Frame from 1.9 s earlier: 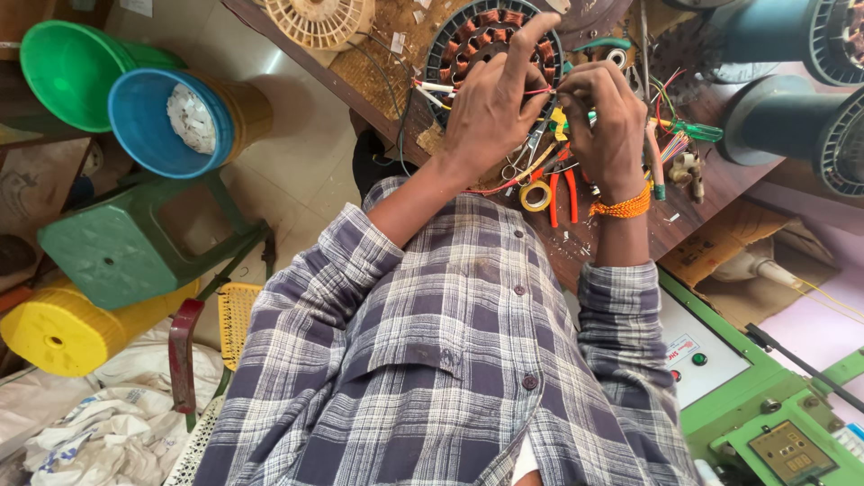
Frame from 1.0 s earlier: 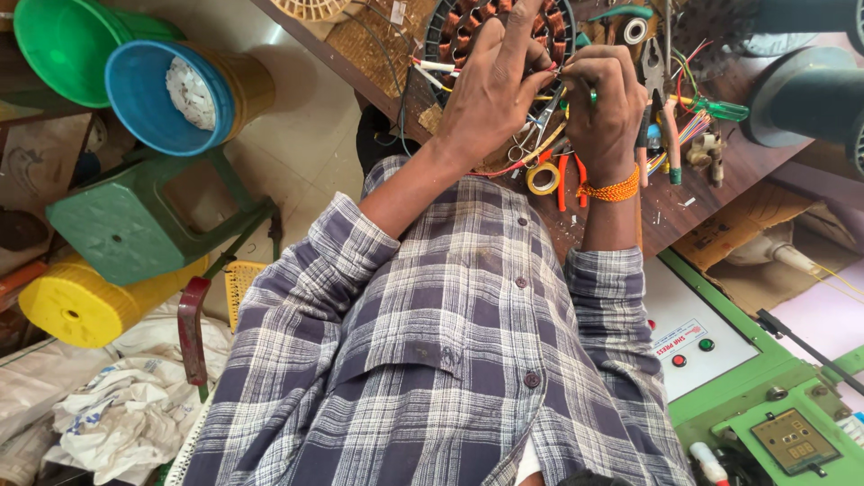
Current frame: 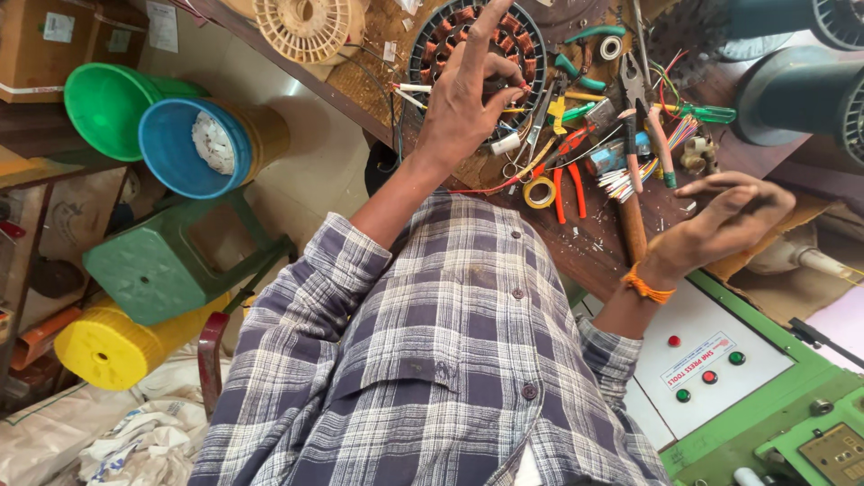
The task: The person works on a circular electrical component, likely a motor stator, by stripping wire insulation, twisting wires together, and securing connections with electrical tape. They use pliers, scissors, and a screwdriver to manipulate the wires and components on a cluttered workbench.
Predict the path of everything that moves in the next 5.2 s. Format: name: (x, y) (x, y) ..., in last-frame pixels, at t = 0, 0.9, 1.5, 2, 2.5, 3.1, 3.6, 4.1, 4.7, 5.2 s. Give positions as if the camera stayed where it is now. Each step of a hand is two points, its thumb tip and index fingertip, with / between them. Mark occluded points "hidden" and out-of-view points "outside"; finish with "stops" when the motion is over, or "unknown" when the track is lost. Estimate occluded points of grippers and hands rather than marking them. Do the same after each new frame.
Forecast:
thin red lead wire: (524, 89) (520, 89) (532, 84) (535, 86) (541, 86) (537, 85) (533, 83) (532, 84) (539, 73) (532, 74)
left hand: (518, 93)/(501, 2) (519, 94)/(512, 78) (527, 90)/(522, 80) (531, 93)/(526, 84) (536, 90)/(531, 79) (531, 90)/(527, 82) (529, 87)/(526, 79) (526, 91)/(523, 80) (533, 75)/(532, 60) (527, 75)/(524, 64)
right hand: (745, 188)/(729, 185) (705, 160)/(672, 169) (553, 64)/(546, 94) (546, 82)/(541, 105) (566, 83)/(568, 66) (548, 85)/(545, 97) (562, 74)/(551, 75) (545, 82)/(542, 89) (548, 78)/(553, 64) (541, 73)/(535, 91)

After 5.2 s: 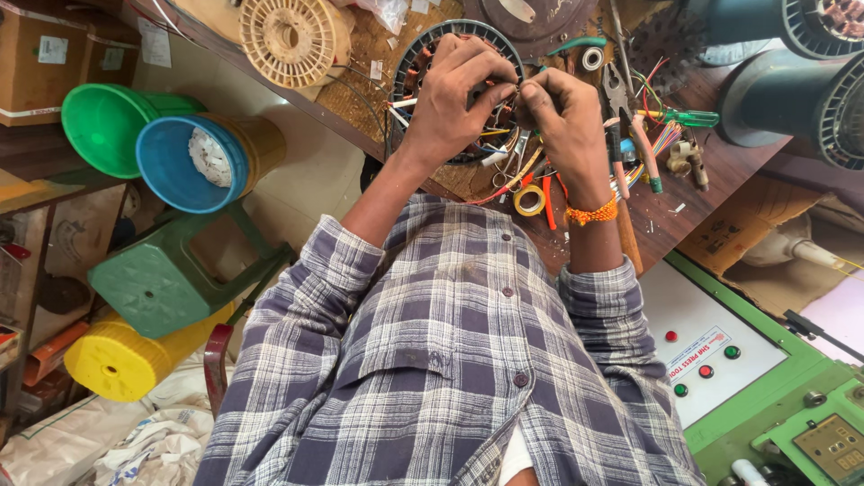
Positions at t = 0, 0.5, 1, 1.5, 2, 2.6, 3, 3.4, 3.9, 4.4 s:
right hand: (526, 85)/(522, 101) (525, 90)/(526, 96) (538, 98)/(542, 85) (537, 87)/(528, 105) (535, 91)/(531, 99) (536, 90)/(539, 85) (530, 83)/(532, 91) (517, 94)/(529, 72) (528, 90)/(531, 88) (539, 88)/(531, 87)

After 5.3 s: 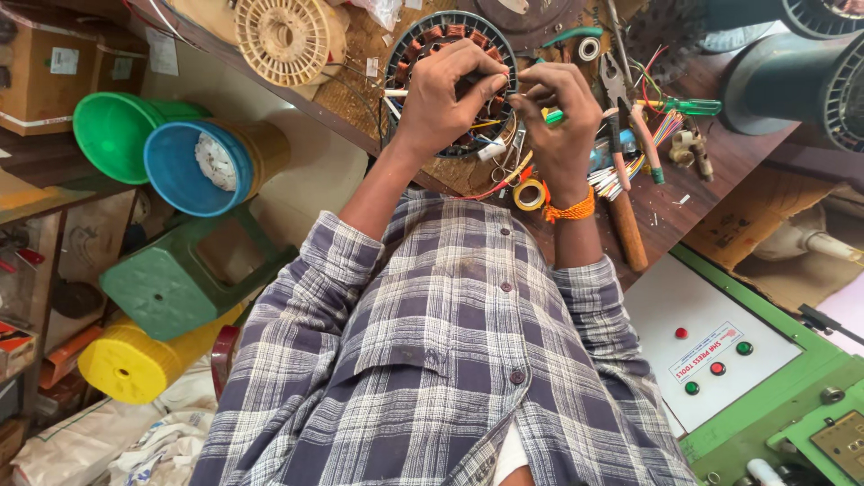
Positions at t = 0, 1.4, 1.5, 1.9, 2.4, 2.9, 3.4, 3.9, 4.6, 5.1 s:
thin red lead wire: (506, 77) (517, 92) (517, 92) (517, 91) (510, 85) (510, 86) (506, 81) (507, 92) (500, 92) (508, 99)
left hand: (502, 78)/(497, 72) (512, 93)/(505, 83) (510, 93)/(505, 86) (511, 94)/(505, 87) (506, 89)/(501, 83) (504, 90)/(496, 80) (497, 84)/(493, 72) (497, 91)/(492, 81) (492, 89)/(487, 83) (501, 97)/(490, 86)
right hand: (510, 96)/(525, 74) (533, 103)/(546, 78) (520, 107)/(534, 81) (520, 90)/(533, 90) (519, 102)/(544, 69) (522, 89)/(523, 84) (514, 91)/(519, 77) (517, 85)/(525, 84) (506, 94)/(516, 88) (515, 95)/(526, 93)

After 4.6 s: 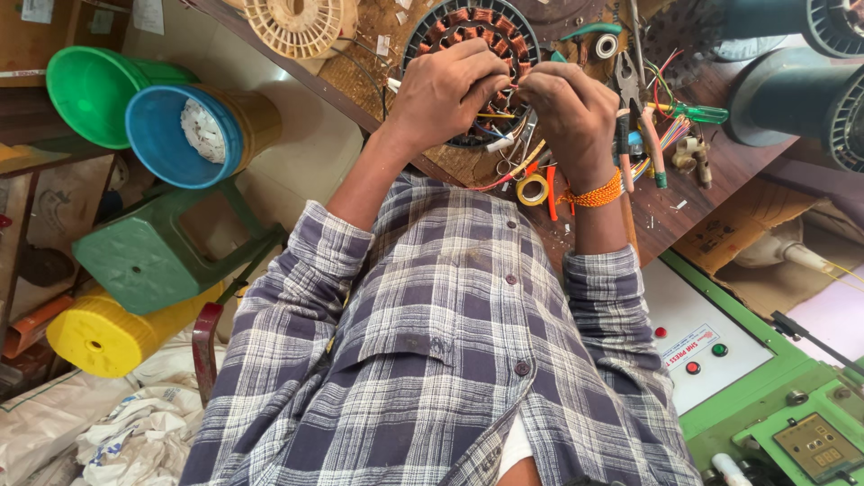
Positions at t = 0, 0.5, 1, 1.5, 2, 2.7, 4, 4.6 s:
steel scissors: (522, 139) (522, 139) (522, 139) (522, 139) (522, 139) (522, 139) (482, 148) (504, 140)
thin red lead wire: (513, 84) (520, 91) (529, 93) (531, 89) (514, 93) (501, 70) (490, 113) (495, 96)
left hand: (505, 79)/(500, 73) (513, 89)/(503, 76) (523, 95)/(522, 86) (528, 92)/(529, 83) (515, 94)/(510, 83) (494, 79)/(503, 30) (492, 116)/(506, 102) (496, 96)/(507, 83)
right hand: (518, 86)/(530, 81) (527, 88)/(538, 87) (532, 97)/(547, 82) (536, 78)/(548, 84) (528, 206)/(528, 211) (524, 121)/(555, 91) (487, 201)/(491, 158) (486, 189)/(513, 136)

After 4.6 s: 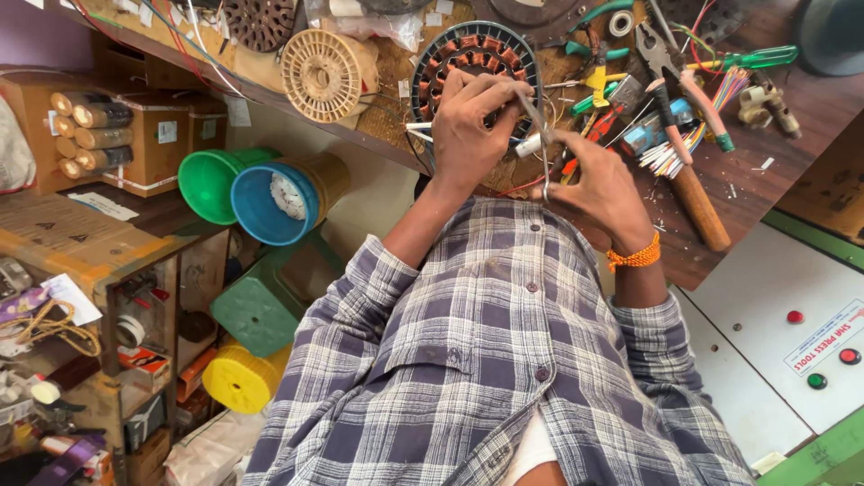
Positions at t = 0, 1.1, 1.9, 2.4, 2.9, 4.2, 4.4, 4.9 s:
steel scissors: (540, 142) (620, 99) (693, 92) (693, 71) stops
yellow utility knife: (597, 82) (597, 82) (597, 82) (615, 79) (679, 81) (632, 133) (631, 131) (640, 121)
thin red lead wire: (517, 103) (528, 88) (503, 72) (526, 88) (514, 95) (460, 114) (466, 112) (478, 109)
left hand: (518, 103)/(525, 87) (530, 92)/(526, 75) (498, 77)/(505, 60) (523, 90)/(516, 86) (513, 101)/(507, 69) (471, 96)/(509, 54) (481, 100)/(502, 90) (473, 84)/(470, 76)
right hand: (533, 194)/(551, 135) (593, 163)/(617, 128) (707, 107)/(720, 104) (607, 84)/(633, 69) (682, 78)/(668, 82) (626, 141)/(608, 142) (626, 137)/(610, 140) (632, 121)/(622, 119)

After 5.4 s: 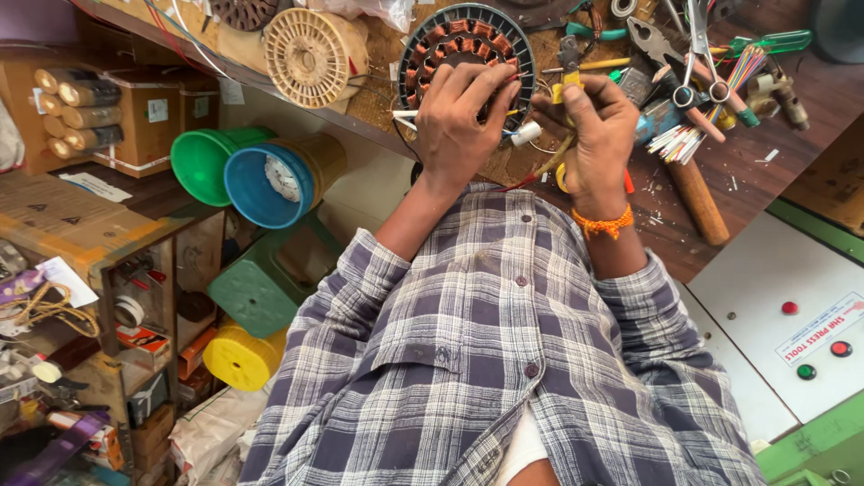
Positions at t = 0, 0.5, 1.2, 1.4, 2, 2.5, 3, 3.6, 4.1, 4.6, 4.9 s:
yellow utility knife: (570, 81) (578, 78) (585, 81) (571, 89) (545, 80) stops
left hand: (512, 85)/(508, 68) (508, 88)/(507, 64) (519, 80)/(511, 74) (521, 75)/(511, 74) stops
right hand: (574, 84)/(570, 84) (581, 90)/(576, 88) (598, 87)/(585, 86) (592, 75)/(583, 75) (557, 86)/(546, 81) stops

